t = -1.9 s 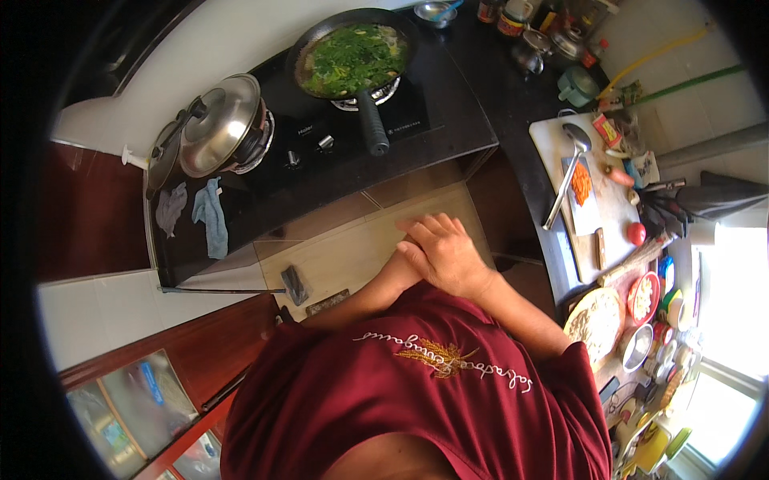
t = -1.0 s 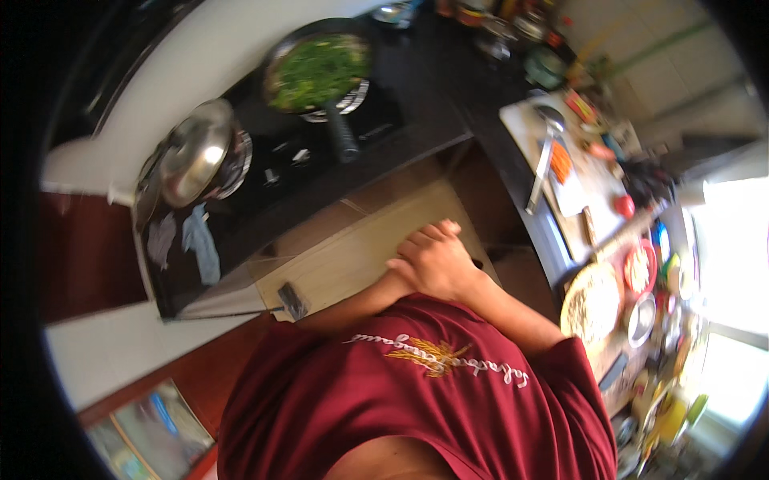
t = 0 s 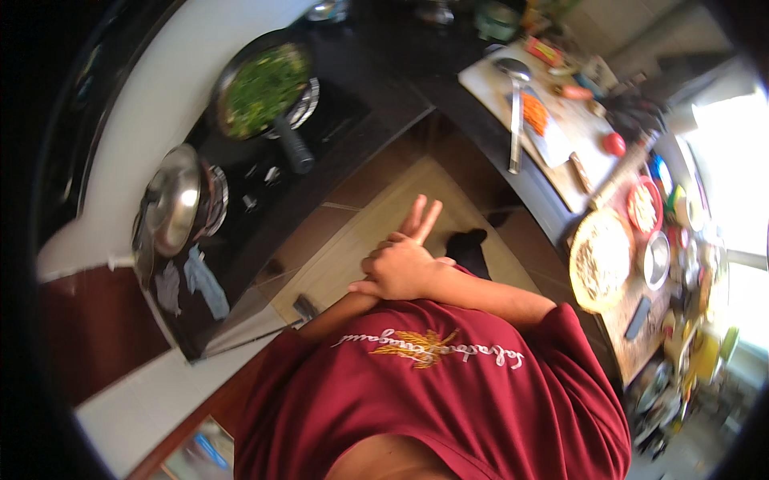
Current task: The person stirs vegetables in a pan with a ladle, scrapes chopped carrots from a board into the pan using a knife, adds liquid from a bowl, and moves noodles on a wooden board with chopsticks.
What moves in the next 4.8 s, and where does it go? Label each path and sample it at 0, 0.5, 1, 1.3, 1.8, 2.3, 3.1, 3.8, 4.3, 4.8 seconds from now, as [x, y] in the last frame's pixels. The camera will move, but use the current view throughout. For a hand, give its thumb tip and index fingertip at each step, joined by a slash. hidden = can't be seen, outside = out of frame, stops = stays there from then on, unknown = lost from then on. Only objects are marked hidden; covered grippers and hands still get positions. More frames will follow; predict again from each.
cleaver with wooden handle: [548, 137] [548, 137] [543, 137] [541, 137] [546, 142] [549, 123] [278, 41] [280, 55] [303, 33] [322, 29]
pile of chopped carrots: [533, 113] [533, 113] [533, 113] [534, 115] [537, 119] [532, 92] [257, 81] [261, 87] stops
left hand: [449, 271]/[437, 205] [457, 235]/[450, 209] [485, 219]/[480, 207] [496, 218]/[489, 207] [508, 212]/[505, 203] [508, 184]/[505, 177] [275, 119]/[279, 110] [261, 44]/[252, 30] [245, 51]/[240, 38] [255, 82]/[254, 77]
right hand: [358, 292]/[379, 273] [503, 184]/[502, 171] [577, 181]/[578, 168] [572, 179]/[577, 172] [573, 186]/[578, 184] [593, 177]/[595, 169] [331, 47]/[323, 21] [330, 64]/[336, 38] [361, 50]/[369, 27] [386, 56]/[399, 36]

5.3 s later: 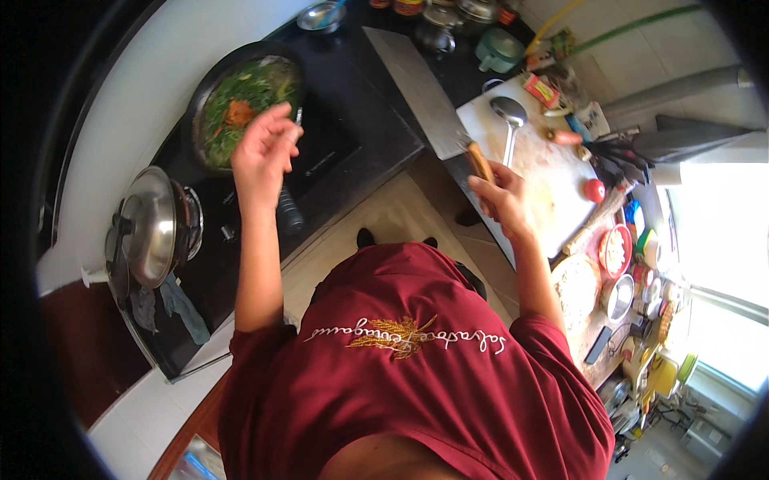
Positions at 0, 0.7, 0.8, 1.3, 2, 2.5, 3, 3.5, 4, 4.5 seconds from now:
cleaver with wooden handle: [423, 102] [526, 179] [524, 179] [526, 174] [538, 176] stops
left hand: [292, 128]/[288, 107] [456, 190]/[457, 184] [455, 193]/[455, 189] [460, 204]/[463, 200] [395, 228]/[399, 221] [390, 229]/[396, 189] [398, 197]/[402, 165] [420, 229]/[413, 186] [392, 240]/[409, 206] [408, 235]/[400, 187]
right hand: [472, 181]/[476, 170] [549, 227]/[554, 220] [549, 226]/[554, 220] [553, 216]/[555, 211] [411, 225]/[418, 225] [392, 191]/[365, 185] [409, 191]/[399, 168] [420, 164]/[420, 152] [359, 205]/[347, 193] [379, 192]/[358, 198]

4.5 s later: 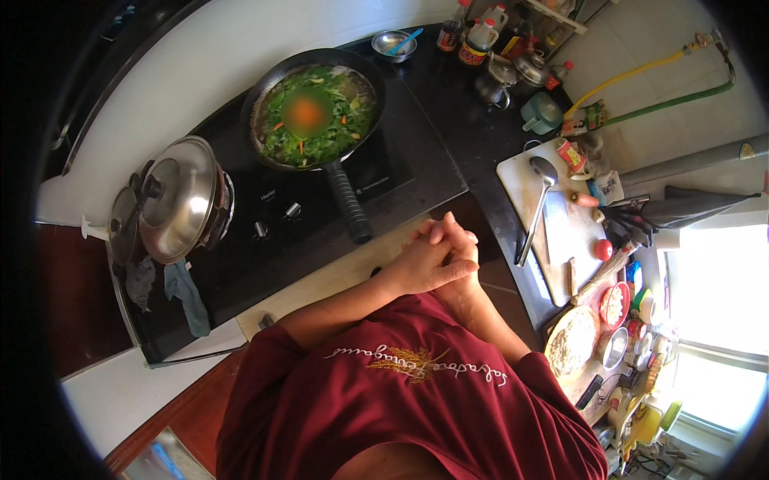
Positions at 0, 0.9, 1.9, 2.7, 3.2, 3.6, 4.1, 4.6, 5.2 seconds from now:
small steel bowl: [394, 46] [394, 46] [394, 46] [395, 47] [427, 61] [378, 101] [288, 168] [275, 173] [278, 153]
blue silicone brush: [405, 42] [405, 42] [405, 42] [405, 42] [430, 60] [394, 93] [316, 148] [326, 162] [315, 118]
left hand: [473, 265]/[472, 222] [440, 192]/[438, 173] [442, 183]/[441, 175] [428, 197]/[423, 193] [404, 100]/[383, 106] [364, 137]/[335, 117] [278, 194]/[268, 161] [263, 187]/[259, 163] [265, 167]/[264, 155]
right hand: [456, 223]/[435, 224] [475, 122]/[467, 121] [511, 111]/[506, 112] [406, 60]/[405, 68] [457, 77]/[451, 83] [424, 121]/[420, 121] [341, 89]/[335, 102] [354, 117]/[351, 126] [362, 95]/[352, 100]

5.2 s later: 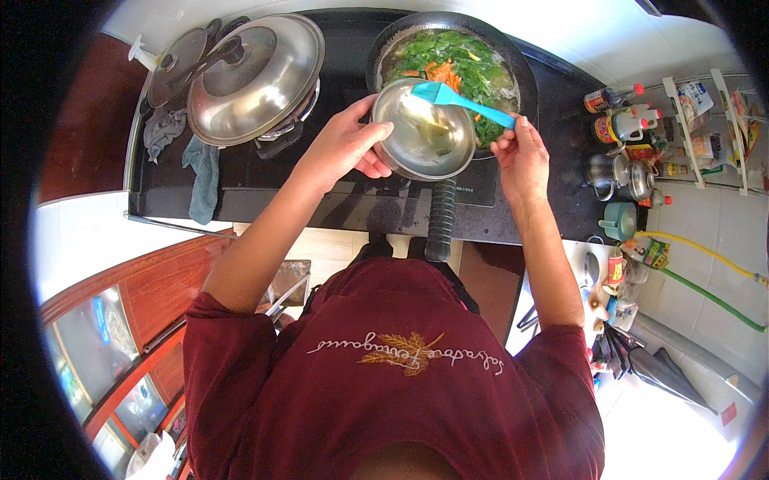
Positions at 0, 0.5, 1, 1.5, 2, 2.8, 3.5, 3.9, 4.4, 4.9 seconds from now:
small steel bowl: [423, 130] [383, 156] [352, 189] [388, 146] [455, 103] [452, 99] [388, 115] [374, 121] [415, 114] [443, 95]
blue silicone brush: [465, 104] [523, 67] [492, 45] [526, 74] [489, 129] [489, 90] [511, 54] [501, 56] [527, 74] [475, 136]
left hand: [391, 125]/[388, 102] [358, 157]/[357, 134] [345, 183]/[344, 152] [374, 139]/[369, 111] [417, 101]/[406, 74] [418, 110]/[406, 84] [363, 140]/[355, 114] [355, 143]/[348, 116] [384, 129]/[373, 102] [405, 120]/[389, 79]
right hand: [523, 120]/[509, 114] [575, 78]/[564, 73] [522, 46]/[522, 40] [574, 97]/[562, 92] [543, 134]/[531, 132] [538, 115]/[526, 110] [557, 66]/[551, 58] [540, 67]/[537, 59] [577, 104]/[565, 97] [528, 135]/[517, 133]

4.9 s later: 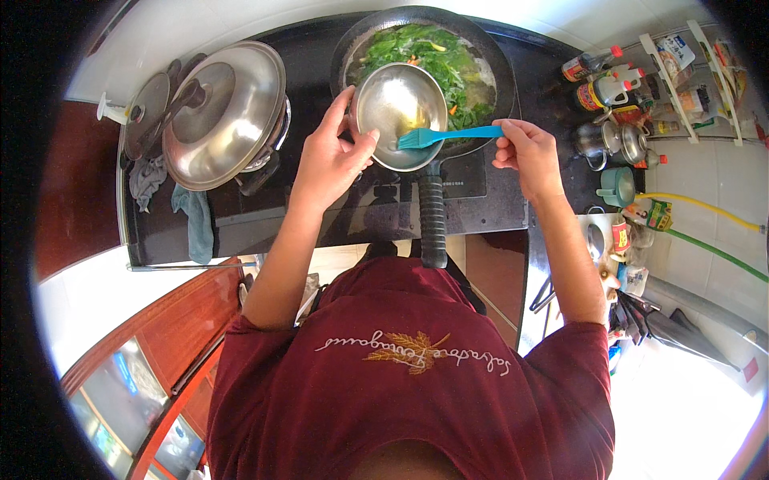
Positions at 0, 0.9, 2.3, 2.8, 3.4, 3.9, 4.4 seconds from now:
small steel bowl: [400, 116] [374, 139] [345, 158] [357, 163] [386, 147] [393, 129] [394, 125]
blue silicone brush: [452, 134] [484, 58] [497, 98] [511, 101] [510, 86] [455, 145] [432, 125]
left hand: [376, 135]/[353, 94] [340, 154]/[330, 131] [304, 182]/[296, 149] [317, 186]/[307, 152] [352, 162]/[340, 132] [373, 151]/[346, 108] [375, 148]/[349, 104]
right hand: [507, 123]/[496, 122] [543, 71]/[530, 66] [532, 98]/[530, 94] [551, 108]/[545, 104] [553, 120]/[541, 114] [512, 133]/[501, 133] [488, 125]/[475, 124]

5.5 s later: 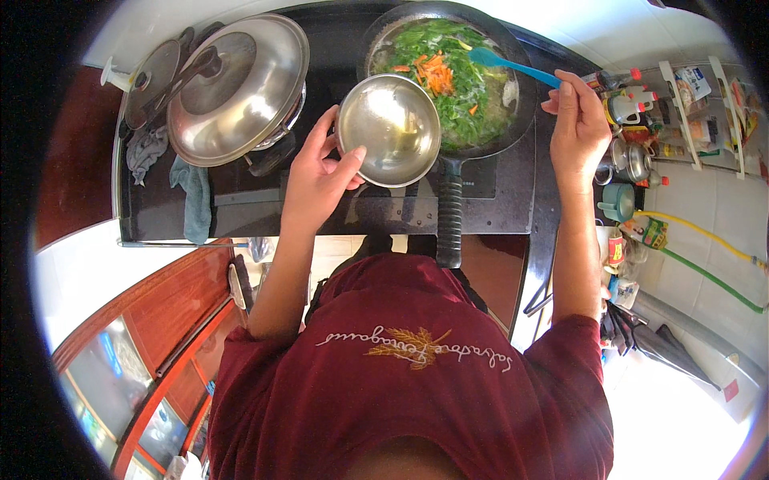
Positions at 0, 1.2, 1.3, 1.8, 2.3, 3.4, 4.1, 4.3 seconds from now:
small steel bowl: [388, 131] [352, 146] [352, 150] [354, 163] [385, 138] [427, 119] [395, 123] [389, 125]
blue silicone brush: [515, 67] [482, 92] [482, 97] [475, 105] [503, 97] [466, 119] [531, 50] [533, 59]
left hand: [361, 151]/[337, 111] [320, 173]/[298, 130] [320, 176]/[299, 132] [323, 189]/[298, 147] [354, 160]/[335, 118] [403, 129]/[385, 97] [362, 138]/[347, 109] [357, 141]/[341, 112]
right hand: [566, 84]/[560, 74] [524, 109]/[522, 101] [525, 111]/[521, 104] [518, 123]/[511, 114] [544, 134]/[532, 126] [523, 136]/[510, 132] [574, 68]/[566, 58] [572, 68]/[568, 60]

